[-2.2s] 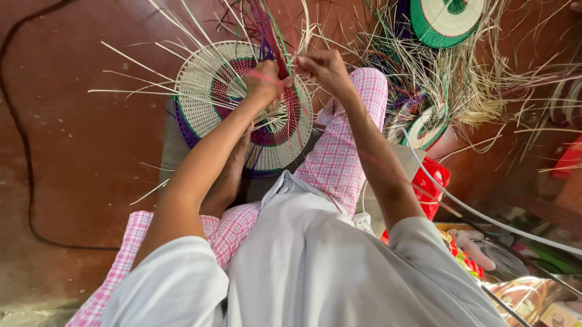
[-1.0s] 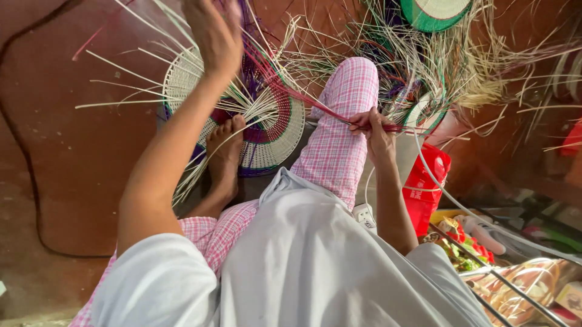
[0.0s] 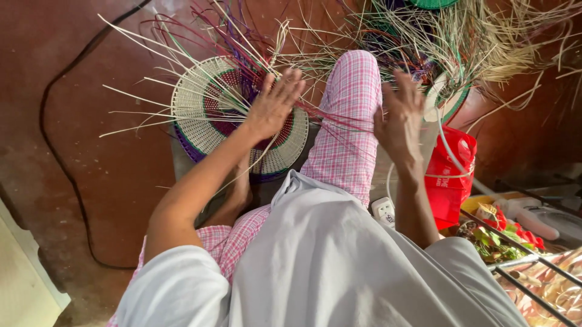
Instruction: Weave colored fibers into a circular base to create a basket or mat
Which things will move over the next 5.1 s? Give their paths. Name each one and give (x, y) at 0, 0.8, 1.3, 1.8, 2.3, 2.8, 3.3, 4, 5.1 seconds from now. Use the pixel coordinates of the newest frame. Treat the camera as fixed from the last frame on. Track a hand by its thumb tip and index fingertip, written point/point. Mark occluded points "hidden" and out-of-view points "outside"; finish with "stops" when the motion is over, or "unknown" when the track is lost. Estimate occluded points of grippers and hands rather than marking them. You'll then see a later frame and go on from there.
bunch of red fibers: (307, 109) (284, 88) (296, 104) (292, 102) (284, 94) (283, 97) (281, 94) (281, 98) (283, 101)
long cream fiber strand: hidden (249, 29) (296, 49) (258, 101) (290, 57) (275, 69) (373, 41) (277, 58) (299, 33)
left hand: (297, 107)/(307, 81) (315, 152)/(325, 152) (280, 75)/(293, 82) (270, 75)/(271, 81) (267, 80)/(269, 87) (271, 69)/(275, 82) (269, 73)/(276, 69) (275, 79)/(267, 82) (272, 82)/(267, 74)
right hand: (387, 106)/(384, 80) (272, 60)/(270, 61) (300, 13)/(300, 34) (247, 126)/(246, 127) (311, 43)/(308, 47) (286, 59)/(277, 66) outside (280, 64)/(277, 66) (287, 60)/(289, 65)

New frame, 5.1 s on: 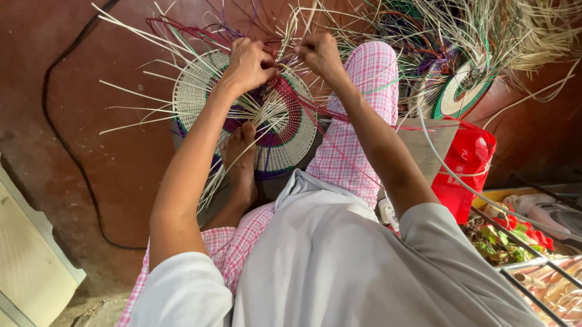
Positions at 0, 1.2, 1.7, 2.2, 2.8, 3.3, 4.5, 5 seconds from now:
bunch of red fibers: (291, 93) (286, 92) (287, 95) (285, 90) (289, 95) (286, 94) (252, 67) (258, 61)
long cream fiber strand: (311, 18) (254, 43) (275, 37) (273, 36) (270, 35) (291, 21) (218, 53) (271, 78)
left hand: (279, 74)/(275, 65) (279, 67)/(274, 65) (281, 69)/(275, 57) (281, 61)/(273, 60) (273, 57)/(270, 40) (274, 61)/(265, 37) (183, 54)/(186, 74) (259, 80)/(258, 72)
right hand: (296, 49)/(298, 55) (282, 65)/(279, 66) (284, 66)/(287, 64) unknown

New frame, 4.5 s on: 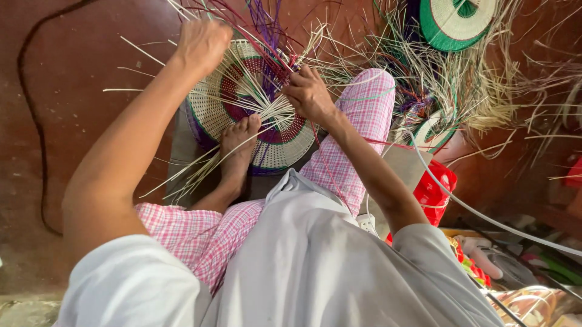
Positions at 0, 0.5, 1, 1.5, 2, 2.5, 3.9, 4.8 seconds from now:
bunch of red fibers: (277, 62) (282, 59) (283, 62) (284, 58) (287, 61) (297, 79) (300, 71) (299, 76)
long cream fiber strand: (250, 41) (289, 77) hidden hidden hidden hidden (267, 112) (242, 122)
left hand: (217, 33)/(215, 52) (280, 75)/(282, 67) (284, 93)/(286, 94) (283, 92)/(278, 95) (284, 98)/(278, 93) (281, 99)/(278, 98) (261, 119)/(258, 119) (222, 138)/(219, 143)
right hand: (282, 90)/(284, 93) (297, 98)/(291, 90) (291, 99)/(290, 93) (288, 92)/(292, 93) (291, 92)/(293, 93) (323, 63)/(317, 68) (311, 84)/(306, 83) (274, 111)/(270, 111)

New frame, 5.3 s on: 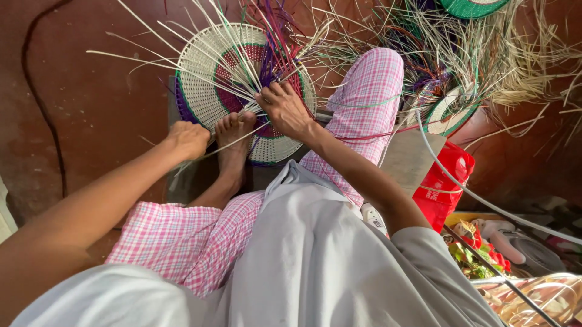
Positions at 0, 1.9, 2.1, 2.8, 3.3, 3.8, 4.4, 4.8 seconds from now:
bunch of red fibers: (289, 65) (301, 83) (303, 85) (292, 64) (286, 57) (293, 63) (287, 55) (290, 59)
right hand: (267, 104)/(262, 103) (371, 222)/(374, 220) (369, 195)/(381, 190) (291, 108)/(300, 111) (282, 74)/(291, 76) (297, 73)/(299, 80) (291, 69)/(292, 74) (291, 61)/(295, 66)

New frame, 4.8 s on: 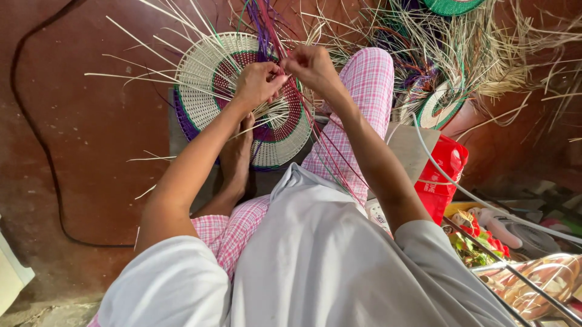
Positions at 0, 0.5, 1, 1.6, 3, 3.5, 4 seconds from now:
bunch of red fibers: (286, 65) (282, 66) (285, 68) (285, 68) (290, 64) (295, 64) (295, 53)
right hand: (286, 67)/(290, 72) (286, 75)/(289, 77) (287, 76)/(293, 80) (298, 84)/(297, 87) (289, 73)/(293, 71) (298, 75)/(303, 79) (291, 62)/(295, 63)

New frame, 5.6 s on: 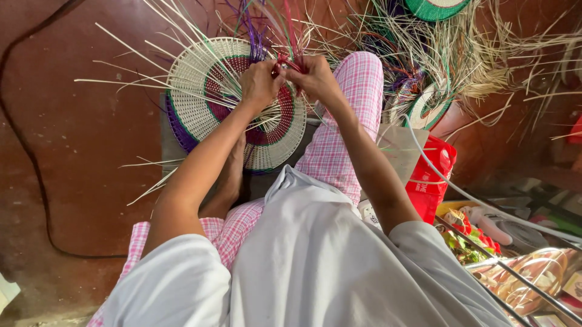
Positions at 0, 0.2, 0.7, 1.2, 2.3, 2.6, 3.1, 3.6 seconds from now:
bunch of red fibers: (291, 64) (291, 63) (287, 62) (295, 98) (298, 110) (292, 96) (282, 69) (292, 94)
long cream fiber strand: hidden hidden hidden hidden (269, 13) (319, 30) (279, 86) (304, 70)
left hand: (285, 70)/(282, 72) (286, 76)/(279, 72) (252, 20)/(246, 26) unknown
right hand: (283, 73)/(289, 80) (295, 74)/(297, 79) (305, 119)/(310, 117) (387, 206)/(360, 196) (287, 56)/(286, 56) (330, 3)/(332, 9) (270, 105)/(271, 111) (320, 71)/(316, 74)

